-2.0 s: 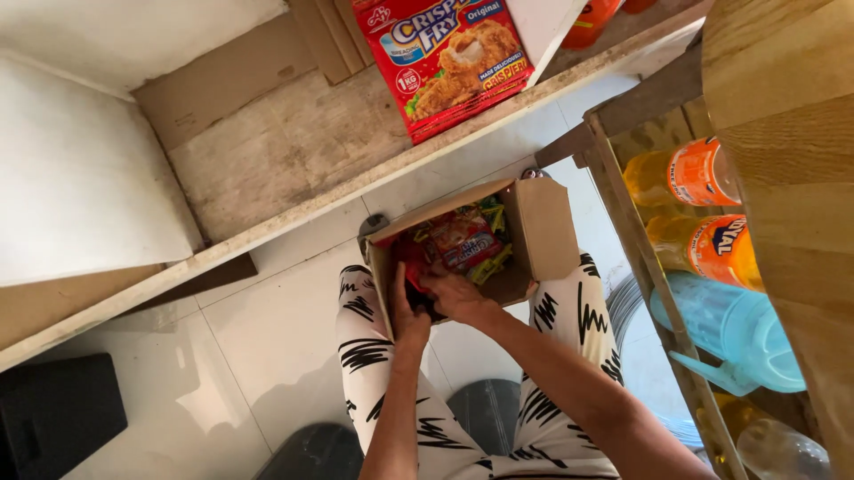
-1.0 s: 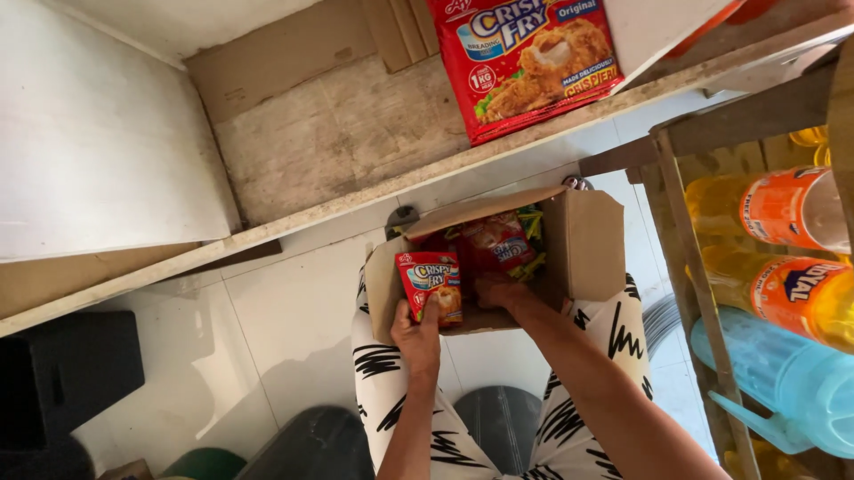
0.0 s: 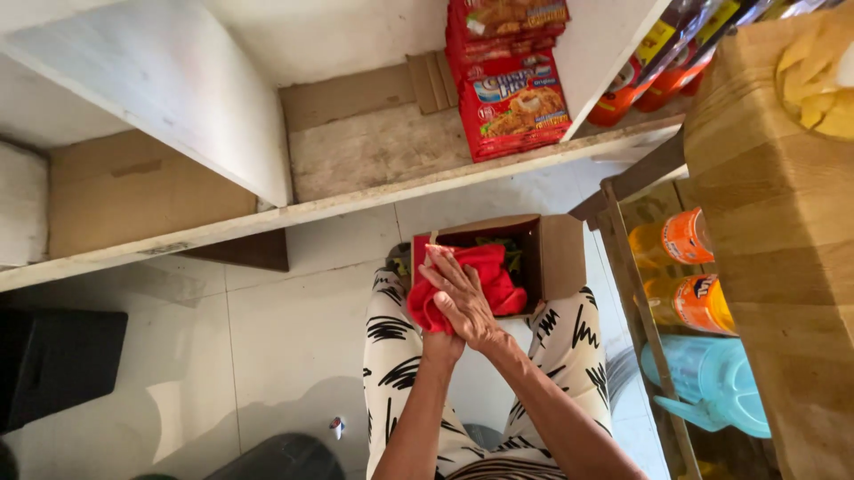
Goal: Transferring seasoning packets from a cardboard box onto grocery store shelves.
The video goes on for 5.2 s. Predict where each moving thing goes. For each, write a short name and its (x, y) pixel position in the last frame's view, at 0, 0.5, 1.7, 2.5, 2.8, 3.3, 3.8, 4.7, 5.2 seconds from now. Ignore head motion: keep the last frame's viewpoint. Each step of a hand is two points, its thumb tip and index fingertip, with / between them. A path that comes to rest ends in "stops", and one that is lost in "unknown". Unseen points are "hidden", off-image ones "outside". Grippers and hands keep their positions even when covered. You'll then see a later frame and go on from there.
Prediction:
red Crispy Fry seasoning packet: (438, 256) (493, 322) (416, 301) (444, 320) (436, 312) (440, 311) (489, 291) (493, 298) (472, 302)
red cloth: (467, 285) (496, 291) (455, 375) (448, 280) (504, 313) hidden hidden hidden hidden
left hand: (436, 287)/(445, 265) (480, 299)/(477, 266) (377, 280)/(410, 257) (387, 296)/(434, 265) (369, 292)/(427, 255) (385, 293)/(433, 262) (455, 304)/(472, 283) (439, 292)/(450, 288) (434, 291)/(450, 282)
right hand: (436, 295)/(426, 266) (493, 251)/(485, 241) (477, 303)/(473, 293) (461, 286)/(450, 263) (508, 295)/(505, 264) (494, 335)/(466, 323) (515, 280)/(516, 260) (524, 290)/(521, 285) (496, 317)/(505, 301)

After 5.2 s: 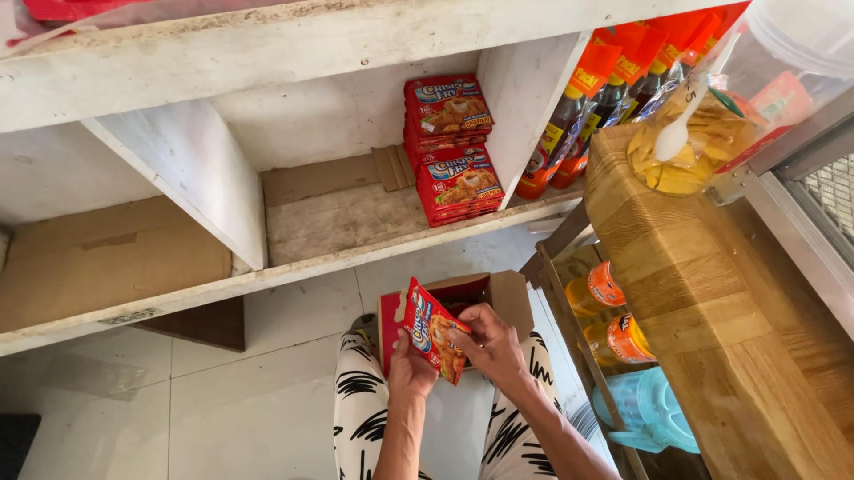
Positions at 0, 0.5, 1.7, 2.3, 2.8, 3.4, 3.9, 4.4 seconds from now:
red Crispy Fry seasoning packet: (432, 329) (445, 319) (457, 115) (450, 101) (454, 100) (443, 99) stops
left hand: (400, 331)/(413, 322) (401, 325)/(417, 317) (420, 157)/(399, 125) (418, 150)/(414, 135) (429, 154)/(416, 130) (445, 159)/(410, 133) (443, 163)/(409, 135) (444, 286)/(415, 267)
right hand: (451, 334)/(458, 321) (462, 323)/(466, 308) (478, 146)/(473, 137) (459, 146)/(466, 124) (455, 167)/(460, 134) (453, 193)/(461, 138) (453, 182)/(459, 130) (457, 219)/(457, 181)

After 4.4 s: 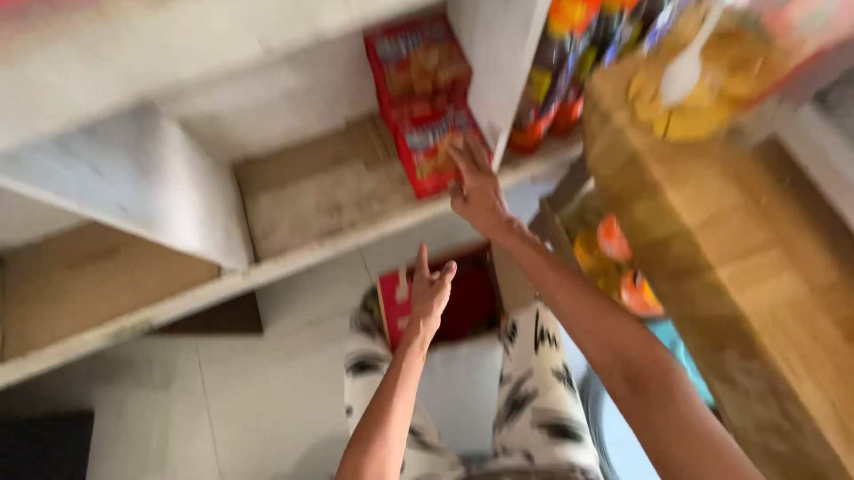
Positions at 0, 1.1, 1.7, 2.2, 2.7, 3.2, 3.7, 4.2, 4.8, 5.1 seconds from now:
red Crispy Fry seasoning packet: hidden hidden (449, 284) (451, 282) (427, 271) (431, 295) (440, 291) (439, 321) (399, 302) (384, 332)
red cloth: (464, 301) (442, 274) (411, 320) (418, 306) (413, 300) (410, 309) (406, 322) (417, 332) (433, 348) (433, 348)
open cardboard box: (454, 296) (441, 267) (449, 296) stops
left hand: (451, 265)/(417, 244) (395, 305)/(375, 294) (411, 318)/(402, 305) (416, 325)/(401, 297) (404, 298)/(398, 296) (399, 297)/(411, 290) (384, 305)/(409, 291) (431, 308)/(409, 271) (376, 301)/(391, 275) (392, 309)/(402, 286)
right hand: (458, 190)/(453, 145) (456, 302)/(449, 268) (416, 314)/(409, 319) (457, 292)/(458, 289) (420, 305)/(417, 296) (453, 307)/(440, 294) (466, 279)/(469, 275) (461, 301)/(458, 289) (456, 285)/(459, 283) (438, 287)/(453, 281)

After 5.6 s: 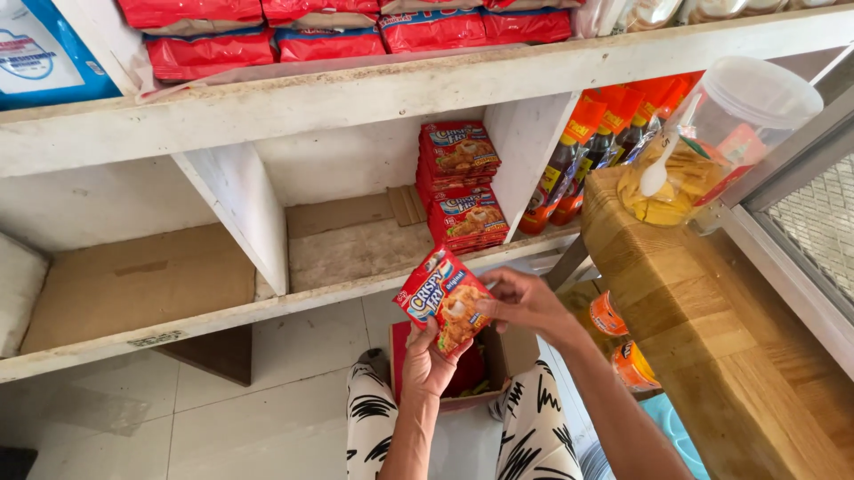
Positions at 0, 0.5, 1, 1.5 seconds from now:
red Crispy Fry seasoning packet: (446, 299) (460, 297) (463, 272) (457, 185)
left hand: (431, 319)/(432, 299) (451, 314)/(454, 299) (429, 285)/(423, 270) (436, 214)/(409, 183)
right hand: (481, 302)/(477, 288) (480, 297)/(484, 292) (491, 283)/(490, 267) (487, 201)/(487, 190)

